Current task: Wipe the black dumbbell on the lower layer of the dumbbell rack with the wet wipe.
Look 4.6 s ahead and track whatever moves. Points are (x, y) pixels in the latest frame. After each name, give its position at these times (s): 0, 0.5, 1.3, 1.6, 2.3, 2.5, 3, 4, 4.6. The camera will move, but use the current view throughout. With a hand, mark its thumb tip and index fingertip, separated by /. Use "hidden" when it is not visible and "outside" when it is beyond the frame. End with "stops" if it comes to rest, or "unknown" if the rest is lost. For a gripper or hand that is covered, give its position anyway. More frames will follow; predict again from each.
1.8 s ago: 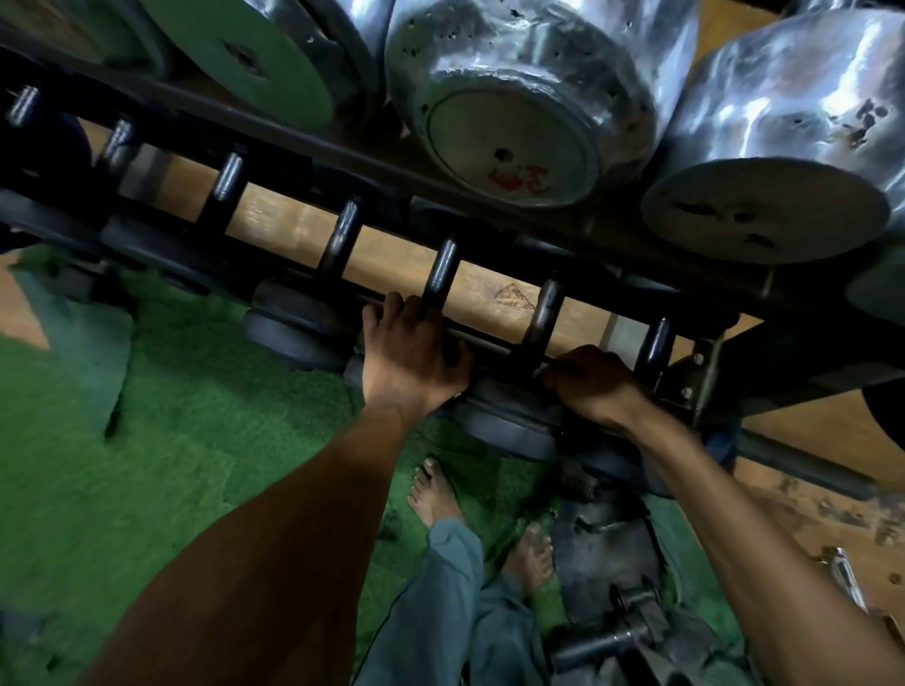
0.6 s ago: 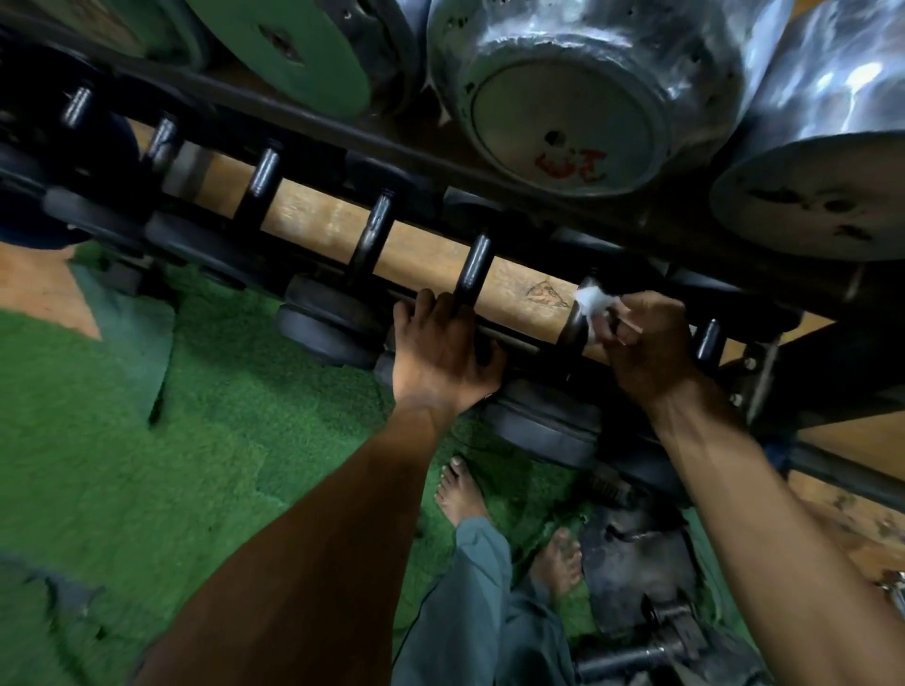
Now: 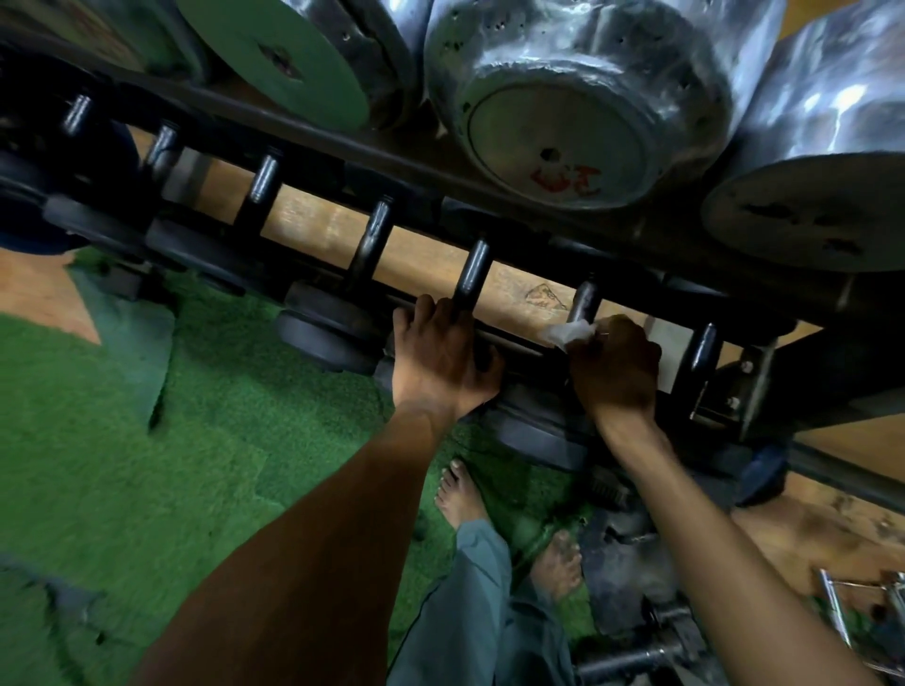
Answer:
white wet wipe: (571, 334) (602, 284) (578, 284) (606, 297) (579, 325) (599, 300) (583, 300) (551, 301) (579, 360)
right hand: (583, 333)/(595, 335) (545, 335)/(580, 289) (511, 323)/(568, 296) (580, 309)/(612, 305) (594, 284)/(575, 306) (572, 315)/(593, 303) (525, 357)/(526, 375) (543, 261)/(542, 298) (575, 360)/(593, 363)

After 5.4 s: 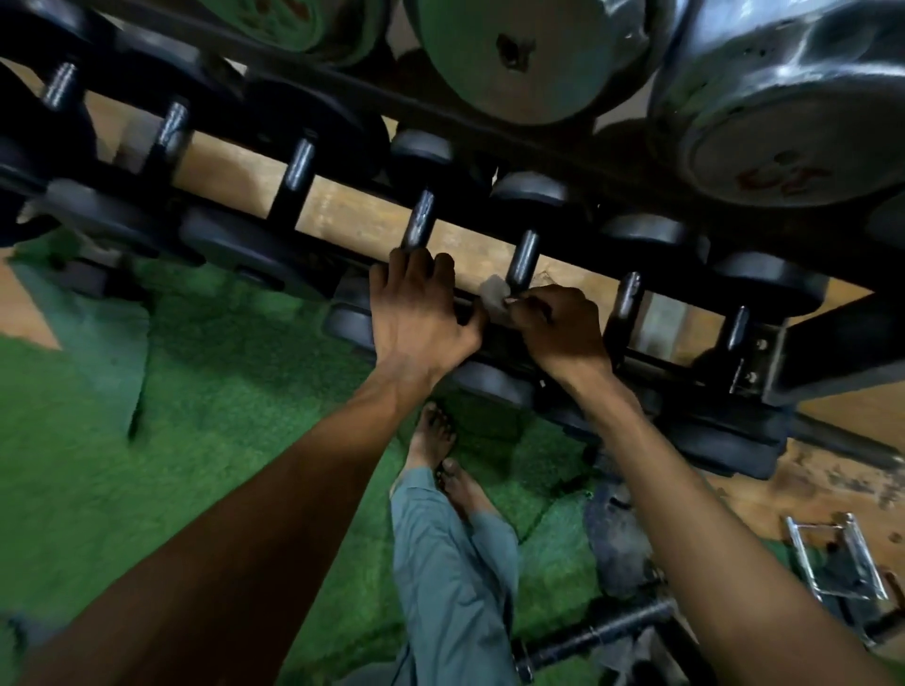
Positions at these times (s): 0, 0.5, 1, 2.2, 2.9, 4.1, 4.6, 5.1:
white wet wipe: (496, 297) hidden hidden (487, 308) (470, 309) (502, 301) (524, 230) (505, 237)
left hand: (471, 306)/(434, 294) (439, 296)/(409, 284) (442, 295)/(408, 291) (440, 292)/(409, 277) stops
right hand: (513, 301)/(513, 317) (455, 284)/(475, 333) (483, 280)/(473, 300) (551, 238)/(509, 308) (492, 280)/(492, 321) (515, 302)/(521, 309) (532, 228)/(542, 240) (544, 247)/(531, 239)

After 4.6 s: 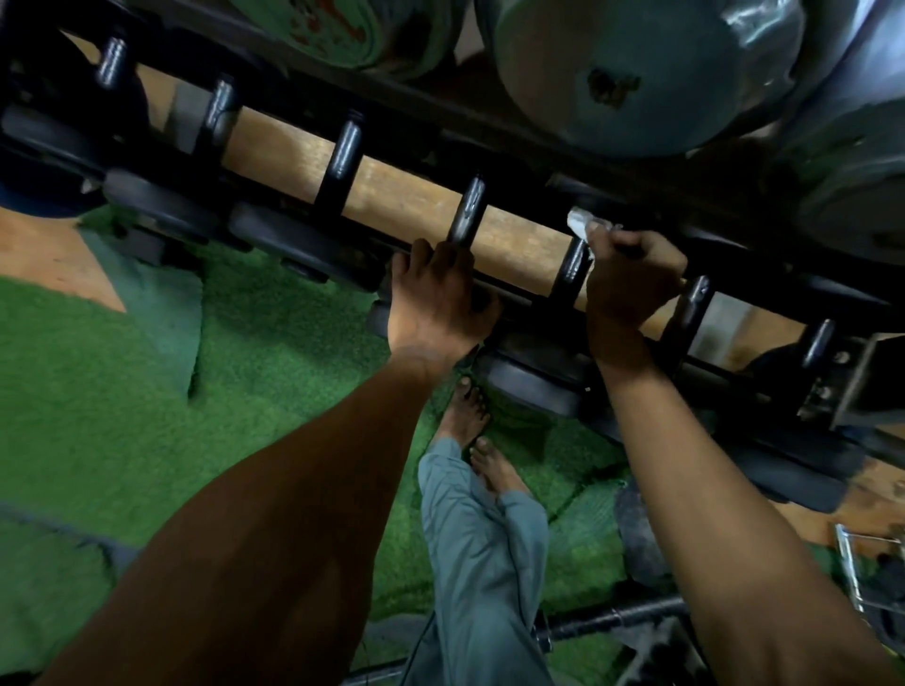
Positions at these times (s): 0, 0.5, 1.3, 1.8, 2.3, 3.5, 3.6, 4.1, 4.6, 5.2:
white wet wipe: (584, 226) (561, 230) (590, 224) (605, 251) (601, 266) (542, 301) (567, 237) (559, 241) (518, 251) (465, 263)
left hand: (483, 293)/(451, 282) (482, 294)/(455, 278) (482, 292)/(453, 278) (483, 291)/(454, 279) (481, 291)/(453, 274) (484, 293)/(454, 278) (484, 292)/(454, 279) (483, 293)/(453, 281) (483, 290)/(454, 276) (432, 275)/(410, 273)
right hand: (593, 225)/(603, 238) (603, 243)/(590, 234) (583, 214)/(608, 244) (601, 262)/(598, 262) (588, 267)/(600, 264) (578, 303)/(550, 289) (591, 262)/(567, 248) (598, 279)/(560, 248) (563, 310)/(536, 308) (476, 261)/(474, 250)

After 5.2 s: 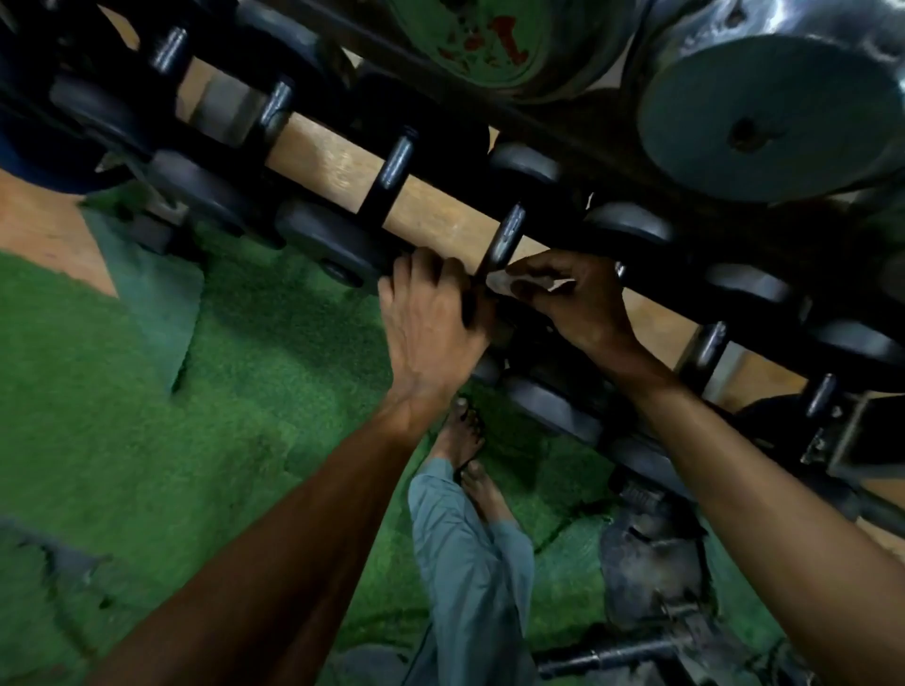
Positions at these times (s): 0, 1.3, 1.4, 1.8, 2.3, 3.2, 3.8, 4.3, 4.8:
white wet wipe: (505, 283) hidden hidden hidden hidden (491, 294) (496, 297) (498, 269) (529, 221)
left hand: (474, 291)/(451, 287) (407, 300)/(408, 316) stops
right hand: (516, 283)/(514, 272) (499, 293)/(480, 288) (512, 312)/(499, 300) (500, 301)/(495, 293) (495, 305)/(498, 298) (487, 286)/(500, 295) (494, 301)/(494, 312) (502, 272)/(505, 285) (533, 230)/(522, 249)

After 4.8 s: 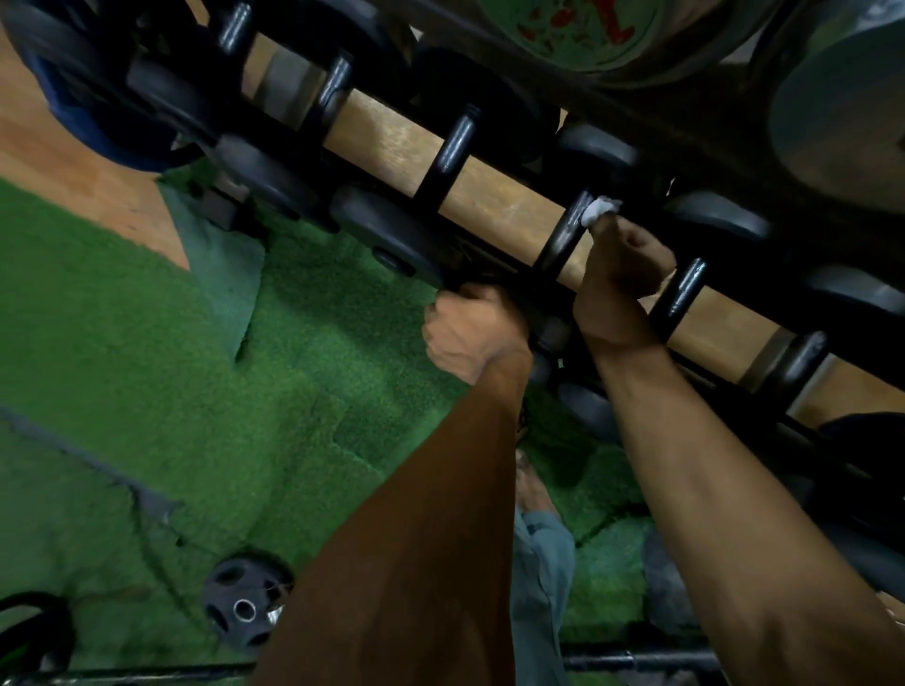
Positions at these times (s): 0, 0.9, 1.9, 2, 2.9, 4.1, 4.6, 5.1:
white wet wipe: (598, 211) (567, 244) (544, 228) (547, 229) (571, 236) (545, 244) (520, 271) (605, 232)
right hand: (602, 220)/(588, 242) (564, 252)/(568, 261) (553, 225)/(547, 237) (545, 277)/(515, 268) (593, 242)/(582, 235) (583, 262)/(587, 256) (576, 229)/(556, 274) (608, 236)/(602, 231)

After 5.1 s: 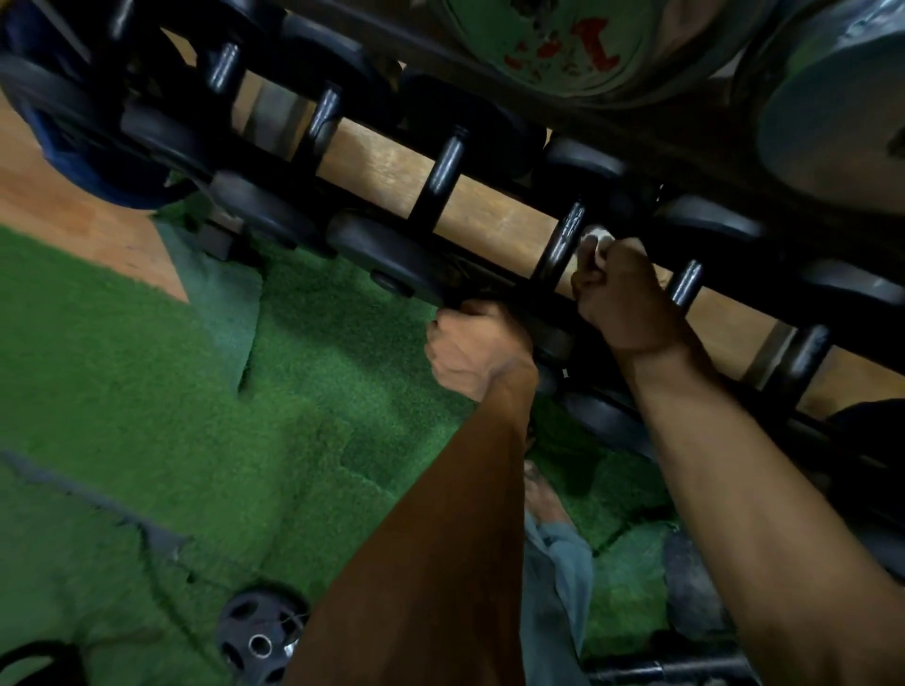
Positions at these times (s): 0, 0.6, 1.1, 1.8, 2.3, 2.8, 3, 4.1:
white wet wipe: (600, 240) (572, 208) (544, 205) (518, 212) (427, 217) hidden hidden hidden
left hand: (462, 306)/(461, 320) (463, 306)/(461, 321) (463, 307)/(461, 321) (457, 303)/(458, 319) (319, 261)/(337, 281) (323, 214)/(313, 256) (321, 213)/(313, 254) (312, 203)/(308, 247)
right hand: (602, 245)/(597, 240) (569, 259)/(557, 208) (557, 269)/(542, 214) (519, 223)/(513, 225) (439, 220)/(447, 204) (387, 212)/(400, 226) (389, 213)/(400, 231) (450, 216)/(430, 230)

